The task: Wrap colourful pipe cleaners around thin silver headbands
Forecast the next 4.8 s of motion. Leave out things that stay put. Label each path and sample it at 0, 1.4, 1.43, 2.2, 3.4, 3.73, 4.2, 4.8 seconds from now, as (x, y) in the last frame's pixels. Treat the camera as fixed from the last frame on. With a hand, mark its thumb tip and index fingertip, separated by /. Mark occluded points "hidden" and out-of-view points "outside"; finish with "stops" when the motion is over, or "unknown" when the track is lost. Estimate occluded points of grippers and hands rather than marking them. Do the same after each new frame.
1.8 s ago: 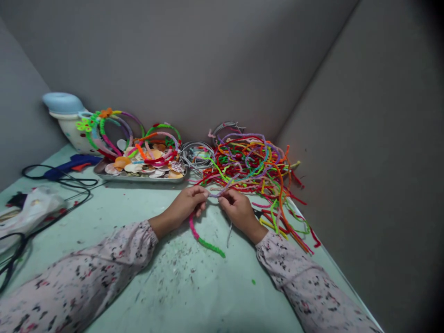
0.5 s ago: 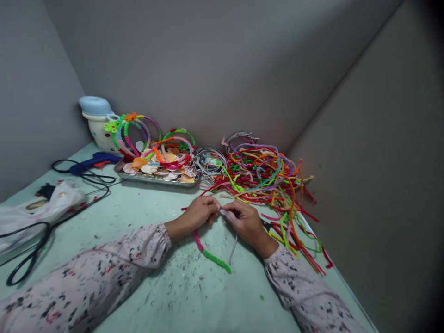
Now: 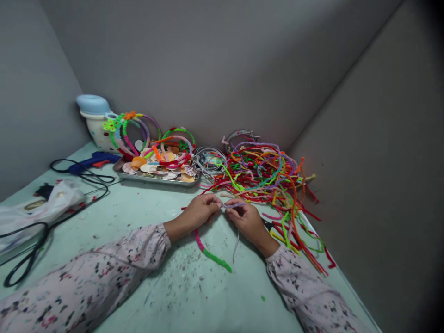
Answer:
lilac pipe cleaner: (229, 206) (230, 213) (230, 213) (227, 226) stops
right hand: (228, 210)/(225, 206) (228, 205)/(228, 211) (228, 205)/(228, 212) (225, 209)/(224, 214) (226, 210)/(223, 215) (229, 208)/(227, 216) (226, 211)/(224, 213) (227, 211)/(223, 214)

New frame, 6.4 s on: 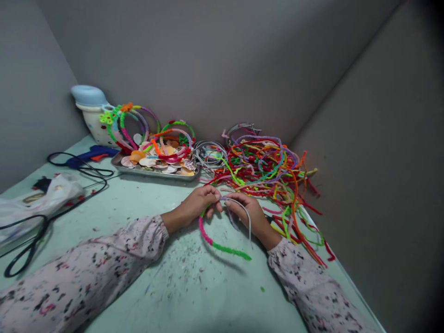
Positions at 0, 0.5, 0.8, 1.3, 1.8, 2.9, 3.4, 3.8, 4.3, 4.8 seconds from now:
silver headband partly wrapped in pink and green: (202, 229) (202, 230) (201, 230) (198, 232) (196, 233) (196, 233) (194, 233) (192, 233) (193, 234) (197, 234)
lilac pipe cleaner: (229, 213) (228, 210) (226, 208) (224, 206) (224, 205) (225, 204) (226, 204) (224, 205) stops

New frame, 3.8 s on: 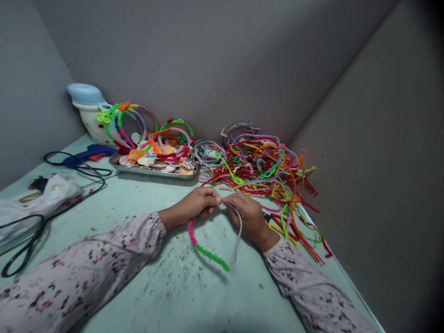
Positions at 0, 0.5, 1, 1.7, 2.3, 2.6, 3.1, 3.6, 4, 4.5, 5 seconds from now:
lilac pipe cleaner: (223, 203) (222, 204) (222, 204) (221, 205) (225, 196) (224, 196) (224, 193) (225, 193) (224, 193) (225, 192) (231, 188)
left hand: (221, 201)/(218, 204) (222, 201)/(218, 205) (222, 198)/(219, 202) (223, 199)/(219, 203) (222, 193)/(217, 197) stops
right hand: (229, 205)/(221, 203) (228, 205)/(222, 203) (229, 203)/(224, 200) (228, 203)/(225, 203) (228, 199)/(228, 198) (228, 200)/(227, 200) (233, 197)/(229, 193) (231, 199)/(229, 198) stops

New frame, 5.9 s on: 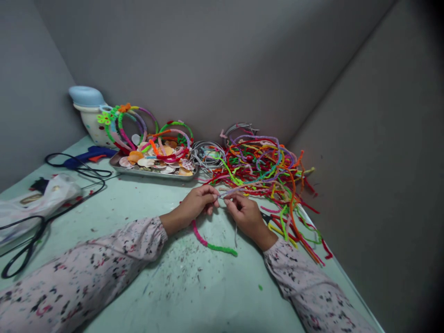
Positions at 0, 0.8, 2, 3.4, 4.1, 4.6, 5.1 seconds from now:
lilac pipe cleaner: (232, 191) (232, 191) (226, 196) (225, 210) (219, 216) stops
left hand: (219, 196)/(219, 196) (221, 199)/(221, 197) (220, 199)/(222, 197) (218, 202)/(221, 201) (216, 205)/(220, 205) (223, 199)/(219, 197) (224, 201)/(219, 199)

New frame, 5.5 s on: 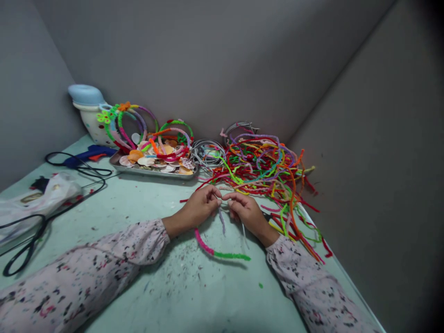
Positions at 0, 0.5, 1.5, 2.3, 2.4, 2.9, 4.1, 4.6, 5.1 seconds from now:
silver headband partly wrapped in pink and green: (200, 241) (202, 236) (209, 238) (211, 239) (209, 238) (208, 236) (199, 228) (197, 222) (195, 218)
lilac pipe cleaner: (222, 217) (224, 212) (224, 208) (223, 203) stops

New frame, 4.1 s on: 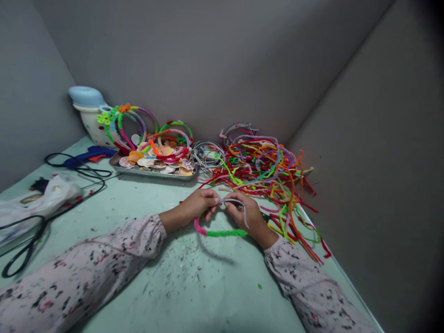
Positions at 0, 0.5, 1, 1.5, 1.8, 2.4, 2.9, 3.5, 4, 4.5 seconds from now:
silver headband partly wrapped in pink and green: (198, 228) (196, 222) (194, 218) (192, 217) (192, 219) (192, 231) (195, 232) stops
lilac pipe cleaner: (223, 203) (222, 202) (221, 203) (221, 203) (221, 203) (221, 200) (221, 195) (225, 194) (228, 192) (224, 195)

